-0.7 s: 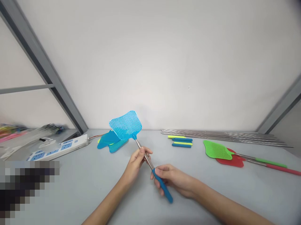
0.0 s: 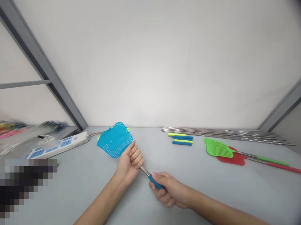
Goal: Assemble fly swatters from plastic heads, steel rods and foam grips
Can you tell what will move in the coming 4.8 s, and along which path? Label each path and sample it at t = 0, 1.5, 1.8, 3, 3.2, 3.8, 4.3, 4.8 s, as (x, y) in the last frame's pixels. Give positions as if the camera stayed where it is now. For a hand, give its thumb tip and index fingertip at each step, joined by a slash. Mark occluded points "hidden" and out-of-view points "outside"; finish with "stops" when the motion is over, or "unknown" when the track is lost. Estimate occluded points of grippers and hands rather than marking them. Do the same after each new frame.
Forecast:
blue fly swatter with blue grip: (128, 148) (138, 151) (140, 149) (135, 143) (138, 148) (145, 148) stops
left hand: (135, 142)/(130, 156) (147, 147)/(143, 160) (148, 145)/(144, 158) (132, 136)/(143, 141) (136, 140)/(147, 143) (144, 143)/(148, 152) (145, 143)/(150, 153) (146, 145)/(150, 154)
right hand: (155, 173)/(154, 188) (159, 171)/(162, 185) (160, 170)/(161, 184) (157, 171)/(152, 182) (156, 175)/(154, 189) (161, 171)/(158, 186) (162, 169)/(161, 185) (162, 169)/(161, 186)

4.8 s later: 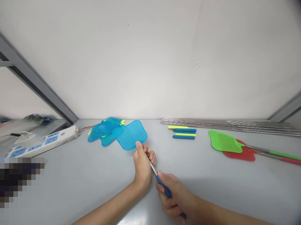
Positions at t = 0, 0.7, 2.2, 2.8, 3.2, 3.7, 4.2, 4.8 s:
blue fly swatter with blue grip: (142, 148) (140, 150) (133, 139) (135, 149) (133, 148) (131, 148) (135, 148) (138, 143)
left hand: (141, 142)/(147, 153) (137, 146)/(147, 155) (139, 136)/(132, 147) (141, 143)/(137, 155) (139, 143)/(136, 156) (139, 144)/(136, 157) (143, 145)/(143, 156) (148, 146)/(152, 155)
right hand: (162, 170)/(160, 190) (161, 171)/(162, 192) (158, 171)/(151, 183) (160, 171)/(164, 189) (160, 172)/(165, 188) (160, 172)/(161, 192) (159, 171)/(157, 191) (161, 168)/(154, 185)

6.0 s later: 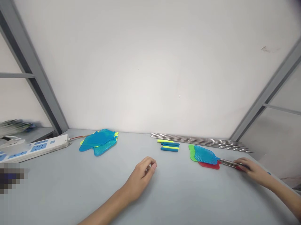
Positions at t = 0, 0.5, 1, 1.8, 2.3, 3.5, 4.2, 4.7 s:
blue fly swatter with blue grip: (219, 161) (214, 159) (209, 155) (205, 152) stops
green fly swatter: (192, 154) (191, 152) (187, 149) (184, 148) stops
red fly swatter: (218, 166) (218, 164) (215, 159) (208, 156) (202, 155) stops
left hand: (156, 165)/(158, 170) (155, 165)/(158, 170) (155, 164)/(157, 171) (154, 164)/(156, 171) (153, 164)/(156, 173) (110, 143)/(108, 136) (111, 143)/(112, 140) (115, 144)/(116, 142)
right hand: (237, 166)/(233, 164) (231, 165)/(225, 156) (226, 160)/(217, 156) (222, 153)/(216, 151) unknown

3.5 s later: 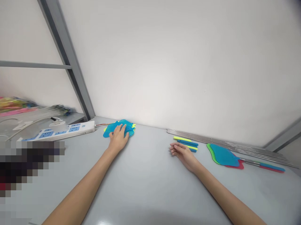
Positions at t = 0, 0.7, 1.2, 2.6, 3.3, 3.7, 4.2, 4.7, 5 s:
steel rod: hidden hidden hidden (240, 136) (224, 146) (223, 157) (210, 161) (207, 167) (206, 170)
left hand: (128, 132)/(127, 126) (129, 132)/(130, 130) (133, 134)/(134, 132) (133, 133)/(134, 132) (137, 130)/(139, 128) (137, 127)/(138, 121) (142, 131)/(140, 121) (142, 131)/(142, 127) (141, 133)/(137, 129)
right hand: (177, 145)/(172, 145) (203, 138)/(201, 139) (203, 142)/(202, 141) (213, 127)/(212, 125) (206, 137)/(201, 141) (196, 142)/(195, 150) (184, 147)/(181, 153) (180, 150)/(178, 157) (177, 153)/(173, 157)

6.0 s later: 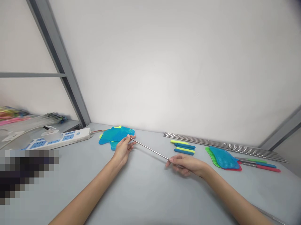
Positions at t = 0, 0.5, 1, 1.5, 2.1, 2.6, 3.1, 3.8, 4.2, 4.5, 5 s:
steel rod: (201, 177) (200, 179) (197, 186) (199, 186) (200, 187) (200, 188) (198, 187) (198, 187) (199, 186) stops
left hand: (132, 136)/(133, 136) (129, 137)/(132, 138) (130, 144)/(127, 145) (129, 148)/(127, 149) (131, 150)/(129, 152) (132, 151)/(130, 152) (130, 150)/(130, 152) (131, 148)/(131, 150) (131, 149)/(131, 152) (131, 151)/(134, 153) (132, 152)/(137, 154)
right hand: (173, 159)/(168, 168) (171, 161)/(167, 170) (167, 167)/(168, 176) (168, 171)/(170, 179) stops

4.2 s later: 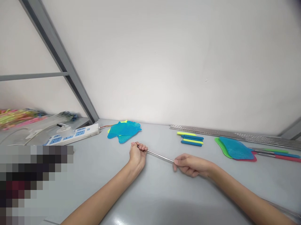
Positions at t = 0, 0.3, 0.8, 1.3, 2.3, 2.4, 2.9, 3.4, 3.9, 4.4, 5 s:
left hand: (137, 142)/(138, 144) (138, 143)/(140, 146) (138, 144)/(144, 146) (139, 145)/(145, 145) (141, 145)/(147, 146) (141, 145)/(147, 146) (144, 146)/(149, 148) (145, 146)/(150, 148) (146, 147)/(151, 149) stops

